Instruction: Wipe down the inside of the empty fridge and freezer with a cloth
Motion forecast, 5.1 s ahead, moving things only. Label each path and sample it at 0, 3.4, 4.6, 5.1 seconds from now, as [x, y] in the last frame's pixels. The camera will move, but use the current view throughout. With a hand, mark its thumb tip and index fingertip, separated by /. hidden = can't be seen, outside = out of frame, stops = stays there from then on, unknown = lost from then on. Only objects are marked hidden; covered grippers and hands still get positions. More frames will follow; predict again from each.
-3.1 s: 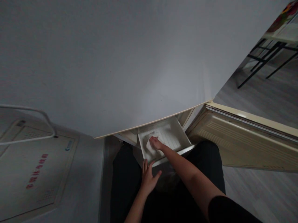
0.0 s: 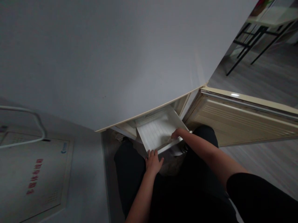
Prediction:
white cloth: [171, 139] hidden [181, 127] [154, 144]
translucent white freezer drawer: [161, 132] [160, 125] [161, 124] [161, 123]
left hand: [162, 159]/[157, 150] [153, 142]/[147, 136] stops

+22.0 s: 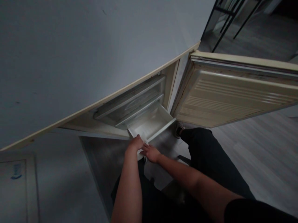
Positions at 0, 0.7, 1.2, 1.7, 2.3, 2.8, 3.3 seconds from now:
white cloth: [142, 151] [173, 129] [168, 136] [162, 145] [173, 146] [163, 141] [166, 137]
left hand: [141, 140]/[141, 138] [149, 140]/[145, 137] [150, 142]/[146, 138] [157, 140]/[155, 135] [168, 147]/[170, 146] [165, 136]/[164, 133] [164, 138]/[168, 136]
right hand: [144, 155]/[142, 155] [173, 136]/[173, 134] unknown

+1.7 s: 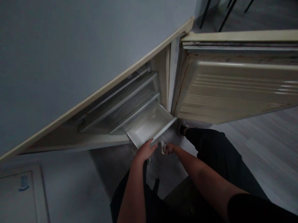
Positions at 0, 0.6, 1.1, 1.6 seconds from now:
white cloth: [163, 148] [172, 154] [161, 149] [165, 143]
left hand: [155, 146]/[154, 139] [167, 154]/[169, 154] [163, 143]/[162, 139] [161, 145]/[166, 142]
right hand: [162, 152]/[164, 152] [179, 155]/[175, 154] [159, 147]/[159, 150] [160, 147]/[158, 148]

